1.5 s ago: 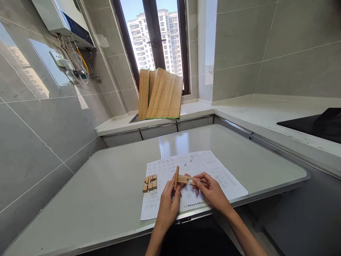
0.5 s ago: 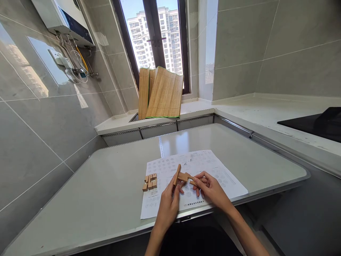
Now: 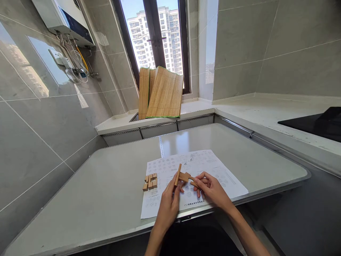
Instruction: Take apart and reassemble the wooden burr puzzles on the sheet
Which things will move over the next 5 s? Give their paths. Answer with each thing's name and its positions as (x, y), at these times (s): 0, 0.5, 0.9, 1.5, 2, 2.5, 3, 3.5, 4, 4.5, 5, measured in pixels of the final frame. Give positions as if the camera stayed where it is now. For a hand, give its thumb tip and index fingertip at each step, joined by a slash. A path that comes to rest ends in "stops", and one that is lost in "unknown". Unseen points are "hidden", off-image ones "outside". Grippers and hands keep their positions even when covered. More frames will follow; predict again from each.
left hand: (180, 186)/(179, 170) (179, 185)/(179, 170) (179, 185)/(179, 171) (183, 188)/(182, 174) (180, 186)/(179, 170) (181, 188)/(179, 170) (181, 189)/(182, 171) (182, 189)/(183, 172) (182, 190)/(184, 173) (184, 192)/(184, 173) (186, 191)/(185, 173)
right hand: (195, 178)/(197, 183) (195, 179)/(197, 185) (195, 179)/(197, 185) (194, 180)/(196, 186) (193, 183)/(194, 187) stops

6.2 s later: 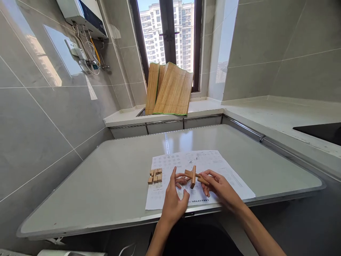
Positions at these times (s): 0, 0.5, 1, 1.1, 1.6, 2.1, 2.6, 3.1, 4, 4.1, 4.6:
dark wooden burr puzzle: (192, 176) (187, 185) (173, 184) (172, 184) (175, 186) (177, 185) (179, 191) (175, 195) (177, 186) (179, 187) (188, 182)
left hand: (186, 190)/(177, 167) (182, 184)/(185, 181) (166, 175)/(170, 176) (166, 176)/(170, 176) (166, 177)/(172, 177) (168, 178)/(175, 179) (172, 181)/(175, 190) (165, 180)/(175, 185) (182, 198)/(176, 175) (187, 203)/(177, 174) (188, 197)/(177, 173)
right hand: (203, 174)/(200, 180) (187, 179)/(189, 187) (191, 180)/(187, 176) (190, 179)/(187, 177) (190, 178)/(193, 179) (185, 183)/(186, 180) (186, 185)/(187, 185) (182, 195)/(180, 190) (180, 190)/(180, 182) (182, 191)/(181, 184) (194, 188)/(193, 183)

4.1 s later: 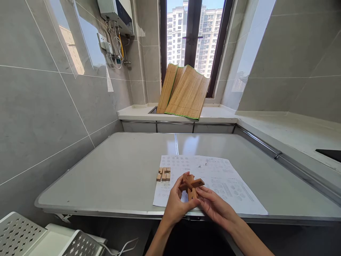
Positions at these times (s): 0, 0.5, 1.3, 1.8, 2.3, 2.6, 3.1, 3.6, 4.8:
dark wooden burr puzzle: (191, 186) (201, 183) (227, 162) stops
light wooden burr puzzle: (164, 174) (164, 174) (164, 174) (164, 174) (164, 174) (164, 174) (166, 171) (169, 171) (196, 182)
left hand: (201, 201)/(191, 173) (202, 196)/(191, 172) (196, 188)/(198, 186) (198, 189)/(200, 189) (199, 188)/(201, 190) (190, 182)/(192, 183) (171, 180)/(169, 163) (174, 179)/(172, 164) (195, 192)/(190, 171)
right hand: (195, 189)/(194, 183) (207, 189)/(205, 184) (229, 161)/(233, 161) (218, 180)/(220, 177) (209, 186)/(210, 187) (211, 185)/(210, 186) (213, 183)/(212, 185) (214, 183)/(213, 185) (208, 187)/(206, 184)

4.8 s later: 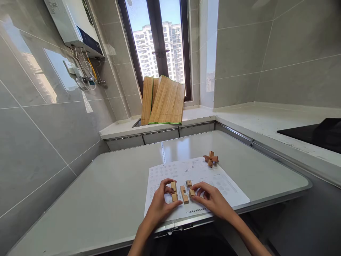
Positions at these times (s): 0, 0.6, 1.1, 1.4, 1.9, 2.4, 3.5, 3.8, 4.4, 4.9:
light wooden burr puzzle: (183, 192) (184, 192) (182, 193) (181, 194) (183, 193) (184, 196) (171, 195) (170, 195) (174, 198) (174, 198)
left hand: (182, 203)/(175, 182) (187, 205)/(179, 179) (187, 207)/(179, 184) (183, 203)/(181, 185) (183, 200)/(182, 185) (185, 203)/(186, 188) (180, 202)/(168, 187) (179, 202)/(168, 187) (185, 206)/(174, 188) (185, 206)/(177, 190)
right hand: (192, 196)/(192, 192) (195, 193)/(193, 188) (190, 201)/(188, 195) (185, 205)/(185, 197) (183, 201)/(189, 187) (181, 200)/(190, 192) (184, 199)/(186, 197) (185, 199)/(185, 196) (185, 202)/(187, 195) (183, 202)/(187, 196)

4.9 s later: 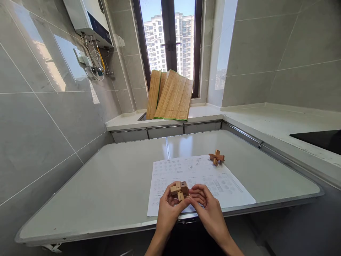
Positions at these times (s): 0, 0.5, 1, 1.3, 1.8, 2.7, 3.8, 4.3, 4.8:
light wooden burr puzzle: (180, 191) (182, 192) (185, 196) (186, 197) (191, 203) (224, 169) stops
left hand: (190, 199)/(182, 183) (193, 204)/(184, 185) (200, 213)/(188, 185) (200, 215)/(189, 186) (202, 218)/(198, 192) (158, 195)/(158, 199) (155, 194)/(155, 199) stops
right hand: (188, 195)/(192, 190) (189, 199)/(194, 193) (196, 197)/(193, 188) (196, 196)/(190, 189) (197, 197)/(189, 201) (226, 167)/(229, 170) (204, 188)/(208, 192) stops

